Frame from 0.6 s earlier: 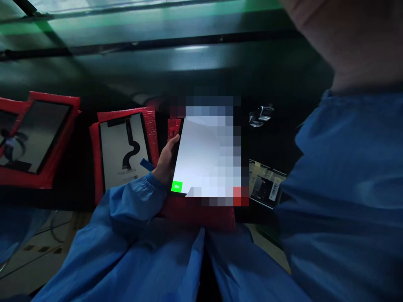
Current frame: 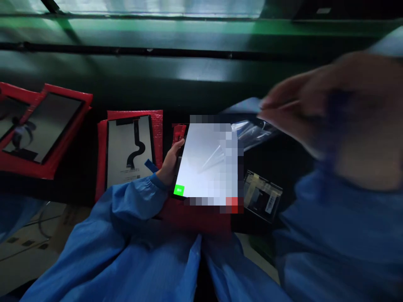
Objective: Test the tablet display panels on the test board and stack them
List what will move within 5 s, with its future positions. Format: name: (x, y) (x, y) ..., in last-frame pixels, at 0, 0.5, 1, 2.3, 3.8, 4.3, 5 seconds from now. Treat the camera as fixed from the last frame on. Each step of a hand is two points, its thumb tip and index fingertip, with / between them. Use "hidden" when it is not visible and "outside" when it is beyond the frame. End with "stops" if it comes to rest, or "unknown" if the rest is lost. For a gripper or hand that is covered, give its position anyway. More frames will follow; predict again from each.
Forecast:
tablet display panel: (207, 163) (207, 163) (207, 161) (207, 160) (201, 160) (202, 160) (209, 146)
blue pen: (334, 143) (252, 120) (249, 127) (265, 133) (289, 203) (287, 201) (278, 188)
clear protective film: (242, 130) (219, 129) (213, 108) hidden hidden hidden hidden
left hand: (185, 141)/(198, 141) (183, 141)/(200, 142) (182, 140)/(198, 140) (182, 139)/(197, 142) (181, 141)/(194, 145) (181, 139)/(194, 144) (183, 140)/(189, 142)
right hand: (254, 117)/(285, 111) (238, 105)/(253, 103) (256, 86)/(261, 105) (254, 108)/(262, 103) (275, 186)/(271, 184) (275, 185)/(269, 183) (240, 168)/(241, 171)

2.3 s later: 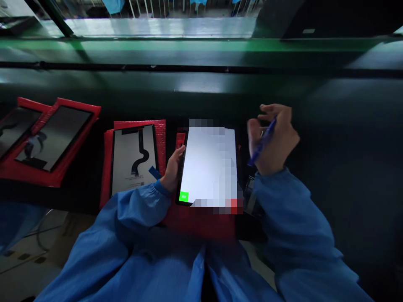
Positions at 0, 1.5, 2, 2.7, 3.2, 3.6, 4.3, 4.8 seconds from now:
tablet display panel: (208, 167) (202, 168) (203, 167) (211, 154) (203, 195) (199, 184) (137, 157) (137, 157)
blue pen: (263, 141) (292, 209) (291, 208) (279, 193) (284, 149) (319, 164) (248, 180) (243, 185)
orange test ribbon cable: hidden hidden hidden hidden hidden (279, 182) (236, 181) (230, 184)
left hand: (184, 147)/(199, 150) (183, 149)/(196, 153) (183, 147)/(196, 152) (186, 148)/(191, 150) (180, 172)/(203, 172) (180, 165)/(197, 165) (219, 180)/(220, 180) (218, 185)/(215, 188)
right hand: (250, 118)/(258, 113) (277, 193)/(274, 191) (277, 192)/(271, 189) (241, 174)/(242, 177) (246, 156)/(282, 121) (281, 163)/(300, 160) (229, 180)/(243, 177) (223, 184)/(235, 184)

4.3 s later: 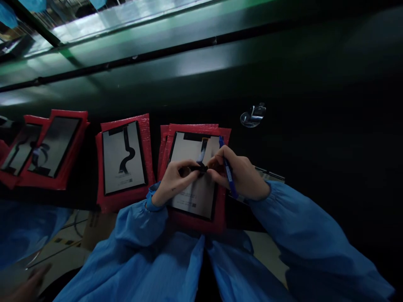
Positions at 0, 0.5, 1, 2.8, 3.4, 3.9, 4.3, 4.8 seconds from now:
blue pen: (227, 168) (224, 173) (246, 163) (254, 159) (213, 216) (237, 176) (234, 173) (222, 163)
orange test ribbon cable: (211, 170) (208, 174) (217, 157) (203, 163) (203, 163) (196, 167) (204, 166) (196, 157)
left hand: (200, 170)/(203, 170) (199, 176)/(198, 178) (150, 179)/(155, 180) (85, 150)/(87, 142) (184, 158)/(194, 149) (184, 154)/(191, 152) (189, 158)/(185, 169) (183, 160)/(190, 168)
right hand: (208, 170)/(222, 165) (204, 174)/(216, 172) (213, 158)/(232, 160) (255, 161)/(247, 152) (185, 196)/(195, 207) (215, 164)/(218, 165) (211, 174)/(226, 171) (200, 156)/(217, 158)

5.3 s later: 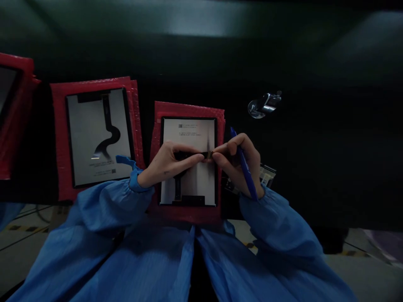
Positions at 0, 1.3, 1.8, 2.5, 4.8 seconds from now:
blue pen: (244, 164) (237, 166) (235, 167) (252, 172) (291, 179)
left hand: (207, 156)/(205, 160) (204, 158)/(203, 165) (203, 160)/(202, 166) (178, 146)/(179, 144) unknown
right hand: (211, 153)/(230, 156) (208, 156)/(225, 159) (206, 157)/(223, 160) (225, 158)/(234, 149) (280, 153)/(271, 149)

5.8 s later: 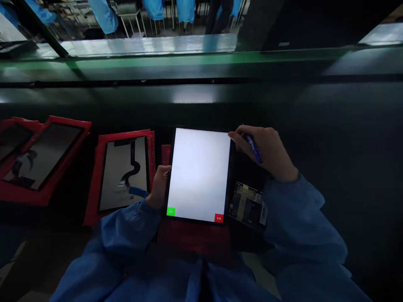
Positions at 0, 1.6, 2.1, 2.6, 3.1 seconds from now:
tablet display panel: (199, 175) (215, 202) (211, 193) (209, 185) (208, 185)
blue pen: (253, 148) (255, 148) (233, 140) (228, 137) (232, 136)
clear protective film: hidden (209, 179) (184, 161) (183, 146) (183, 142)
left hand: (172, 164)/(181, 166) (190, 182)/(196, 189) unknown
right hand: (229, 128)/(234, 139) (216, 155)/(222, 139) (215, 138)/(213, 119) (216, 135)/(215, 122) (218, 132)/(217, 122)

